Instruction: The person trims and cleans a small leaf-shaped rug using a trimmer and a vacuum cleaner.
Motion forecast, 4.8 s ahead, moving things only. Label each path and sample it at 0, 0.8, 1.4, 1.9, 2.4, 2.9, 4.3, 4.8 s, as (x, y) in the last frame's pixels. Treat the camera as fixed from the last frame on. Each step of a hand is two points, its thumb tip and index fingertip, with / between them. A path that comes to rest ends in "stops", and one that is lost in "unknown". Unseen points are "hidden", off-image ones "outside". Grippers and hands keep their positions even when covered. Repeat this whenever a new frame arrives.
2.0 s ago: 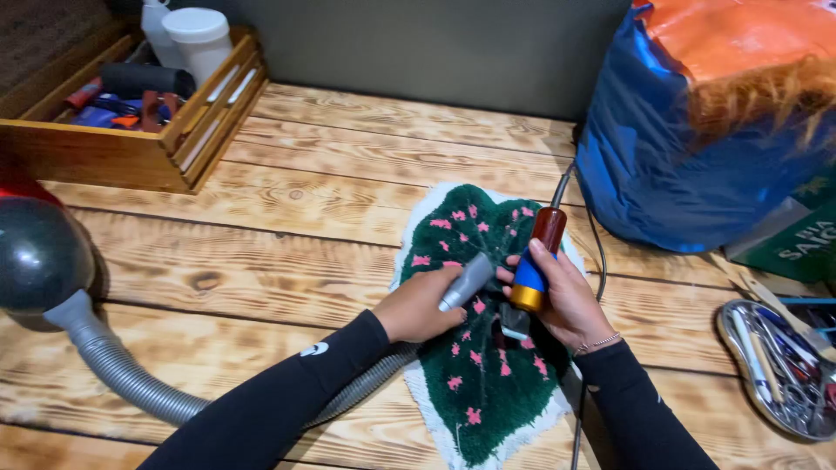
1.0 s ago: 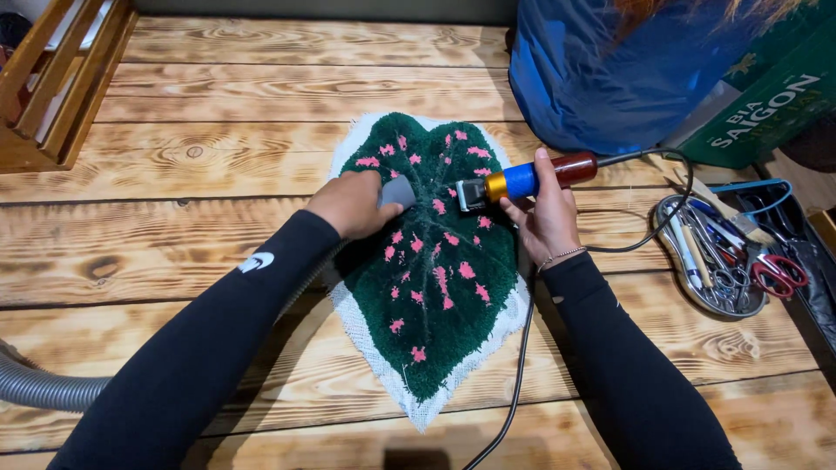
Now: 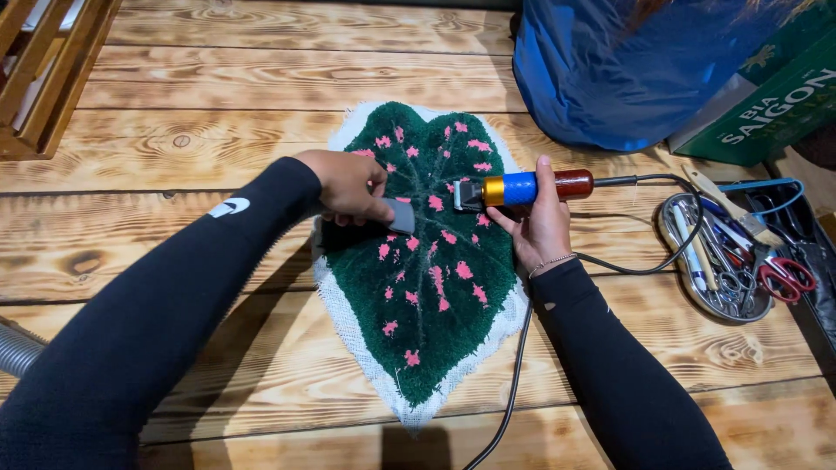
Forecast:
red, blue and gold electric trimmer: (522, 189) (521, 186) (519, 185) (517, 184) (517, 183) (518, 183) (536, 172) (555, 171)
gray vacuum nozzle with hose: (396, 215) (425, 228) (425, 259) (432, 266) (387, 295) (339, 358) (374, 207) (327, 189)
left hand: (396, 214)/(367, 206) (420, 233)/(393, 223) (424, 269)/(396, 261) (434, 278)/(401, 266) (383, 307)/(348, 308) (329, 390)/(310, 366) (375, 230)/(343, 215) (328, 208)/(298, 202)
right hand: (547, 161)/(526, 177) (545, 161)/(525, 176) (544, 159)/(521, 174) (542, 159)/(518, 173) (542, 157)/(520, 171) (541, 158)/(517, 170) (568, 147)/(533, 160) (584, 148)/(554, 159)

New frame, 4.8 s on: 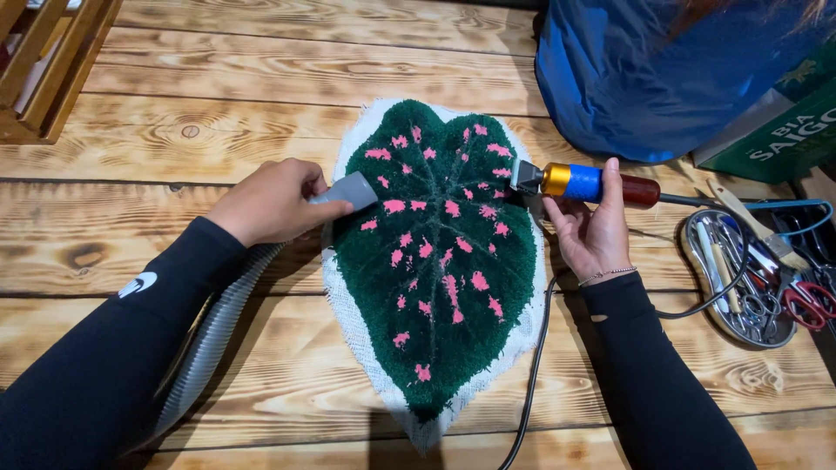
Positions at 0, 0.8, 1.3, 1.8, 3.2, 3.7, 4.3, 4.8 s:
red, blue and gold electric trimmer: (584, 184) (526, 181) (504, 192) (498, 193) (481, 197) (500, 176) (484, 191) (480, 205)
gray vacuum nozzle with hose: (347, 195) (372, 207) (342, 217) (327, 183) (394, 224) (355, 242) (361, 250) (353, 260)
left hand: (348, 215)/(316, 207) (369, 218)/(355, 200) (337, 235)/(322, 218) (319, 199)/(304, 179) (393, 247)/(367, 235) (348, 261)/(334, 247) (347, 270)/(341, 238) (338, 282)/(332, 253)
right hand: (619, 164)/(582, 171) (542, 158)/(518, 169) (534, 155)/(493, 174) (522, 159)/(491, 176) (454, 186)/(473, 183) (482, 183)/(491, 174) (463, 202)/(486, 171) (456, 214)/(483, 187)

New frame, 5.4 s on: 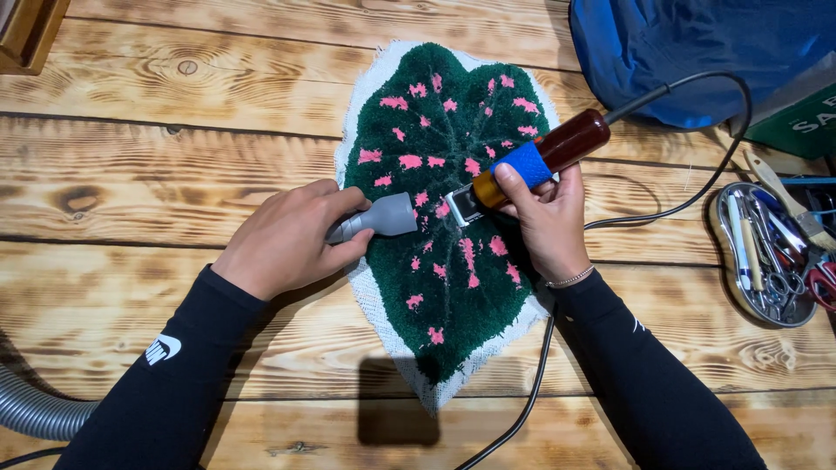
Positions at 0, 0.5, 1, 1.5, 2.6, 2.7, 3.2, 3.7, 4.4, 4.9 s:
red, blue and gold electric trimmer: (526, 167) (513, 169) (517, 165) (497, 171) (511, 170) (520, 165) (534, 156) (541, 170) (546, 172) (533, 177)
gray vacuum nozzle with hose: (383, 217) (378, 216) (364, 210) (358, 207) (372, 220) (392, 217) (396, 225) (396, 215) stops
left hand: (366, 237)/(360, 210) (362, 238)/(356, 210) (346, 228)/(338, 204) (340, 226)/(333, 202) (355, 235)/(347, 211) (375, 235)/(370, 210) (380, 241)/(374, 219) (384, 234)/(377, 213) (378, 240)/(371, 216) (379, 241)/(370, 215)
right hand: (505, 170)/(532, 146) (488, 175)/(516, 150) (494, 172)/(520, 146) (480, 177)/(500, 151) (496, 168)/(510, 153) (506, 161)/(523, 150) (522, 149)/(537, 145) (517, 175)/(545, 151) (526, 169)/(553, 154) (511, 177)/(538, 158)

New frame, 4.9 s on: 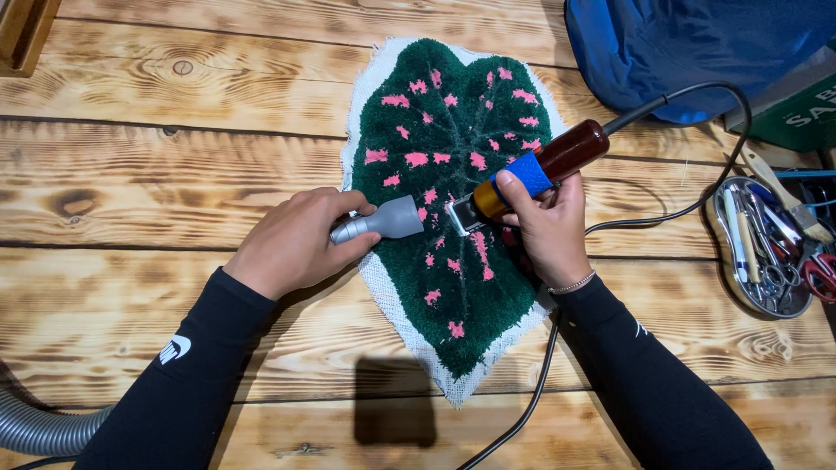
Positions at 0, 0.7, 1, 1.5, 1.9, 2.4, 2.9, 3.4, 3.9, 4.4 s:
red, blue and gold electric trimmer: (528, 176) (532, 170) (534, 162) (523, 164) (522, 161) (528, 159) (518, 167) (526, 162) (518, 171) (513, 172)
gray vacuum nozzle with hose: (388, 219) (399, 223) (407, 230) (400, 222) (410, 227) (404, 223) (402, 222) stops
left hand: (374, 242)/(366, 216) (385, 242)/(377, 217) (390, 246)/(384, 223) (384, 241)/(380, 215) (394, 243)/(391, 219) (388, 237)/(388, 213) (388, 237)/(387, 213) (384, 234)/(384, 210) stops
right hand: (506, 176)/(532, 158) (510, 174)/(533, 150) (513, 167)/(535, 134) (502, 169)/(516, 141) (497, 169)/(516, 138) (505, 164)/(523, 134) (498, 173)/(513, 141) (505, 167)/(524, 135) (499, 177)/(516, 142) (495, 176)/(507, 148)

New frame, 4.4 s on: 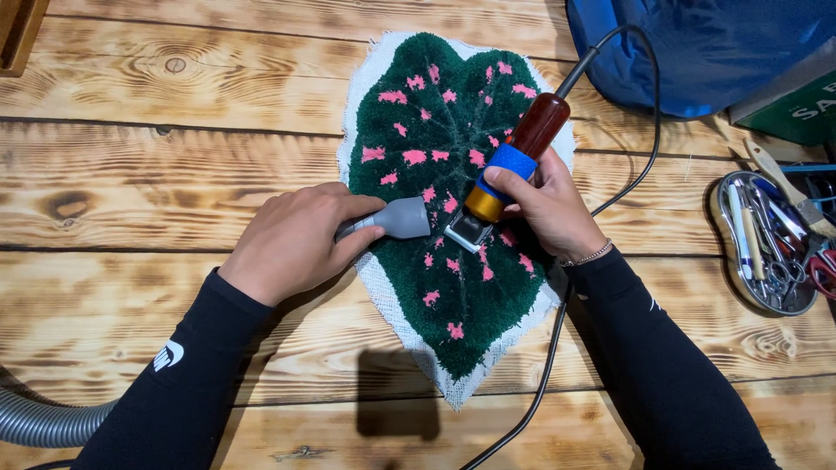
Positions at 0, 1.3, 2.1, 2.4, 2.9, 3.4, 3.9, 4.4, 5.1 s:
red, blue and gold electric trimmer: (511, 170) (505, 160) (505, 168) (497, 176) (504, 172) (493, 178) (478, 188) (489, 188) (476, 196)
gray vacuum nozzle with hose: (396, 218) (396, 217) (387, 223) (386, 222) (381, 223) stops
left hand: (379, 231)/(379, 209) (379, 231)/(379, 205) (372, 234)/(368, 210) (370, 232)/(369, 211) (369, 234)/(367, 210) stops
right hand: (493, 174)/(505, 145) (479, 168)/(497, 136) (481, 174)/(497, 142) (475, 179)/(490, 149) (480, 173)/(495, 145) (468, 181)/(486, 145) (452, 197)/(467, 163) (464, 193)/(483, 164) (452, 205)/(472, 173)

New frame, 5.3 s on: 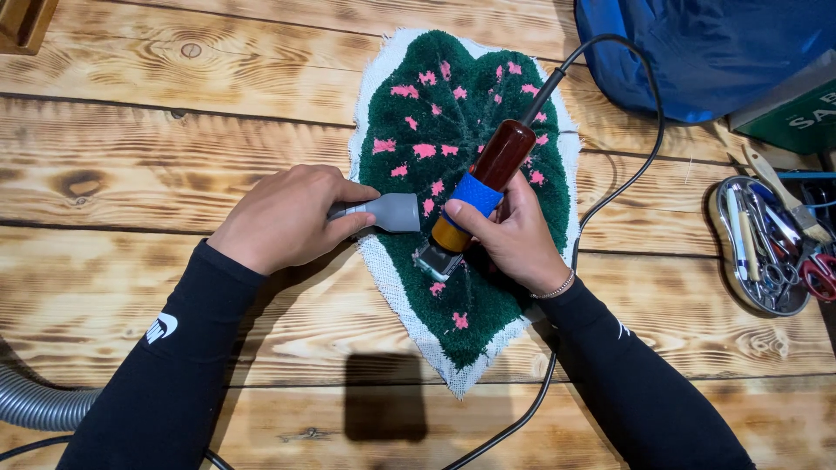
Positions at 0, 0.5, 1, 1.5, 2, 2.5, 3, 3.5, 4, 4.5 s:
red, blue and gold electric trimmer: (477, 197) (546, 209) (543, 179) (529, 167) (527, 162) (516, 165) (497, 169) (500, 160) (519, 144) (508, 150)
gray vacuum nozzle with hose: (385, 213) (383, 244) (387, 219) (386, 225) (379, 218) (379, 219) (379, 218) (368, 213) (379, 210) (379, 210)
green and pink leaf-shaped rug: (461, 197) (461, 197) (470, 179) stops
left hand: (373, 222)/(371, 199) (372, 251)/(375, 227) (372, 227)/(375, 203) (369, 233)/(375, 208) (361, 228)/(369, 205) (363, 227)/(369, 204) (363, 226)/(369, 202) (351, 221)/(359, 197) (362, 220)/(368, 196) (364, 220)/(368, 196)
right hand: (451, 208)/(471, 168) (538, 199)/(550, 192) (532, 165)/(546, 163) (510, 162)/(532, 150) (510, 157)/(530, 145) (498, 159)/(519, 139) (480, 169)/(495, 141) (479, 159)/(498, 134) (493, 137)/(514, 115) (483, 145)/(503, 127)

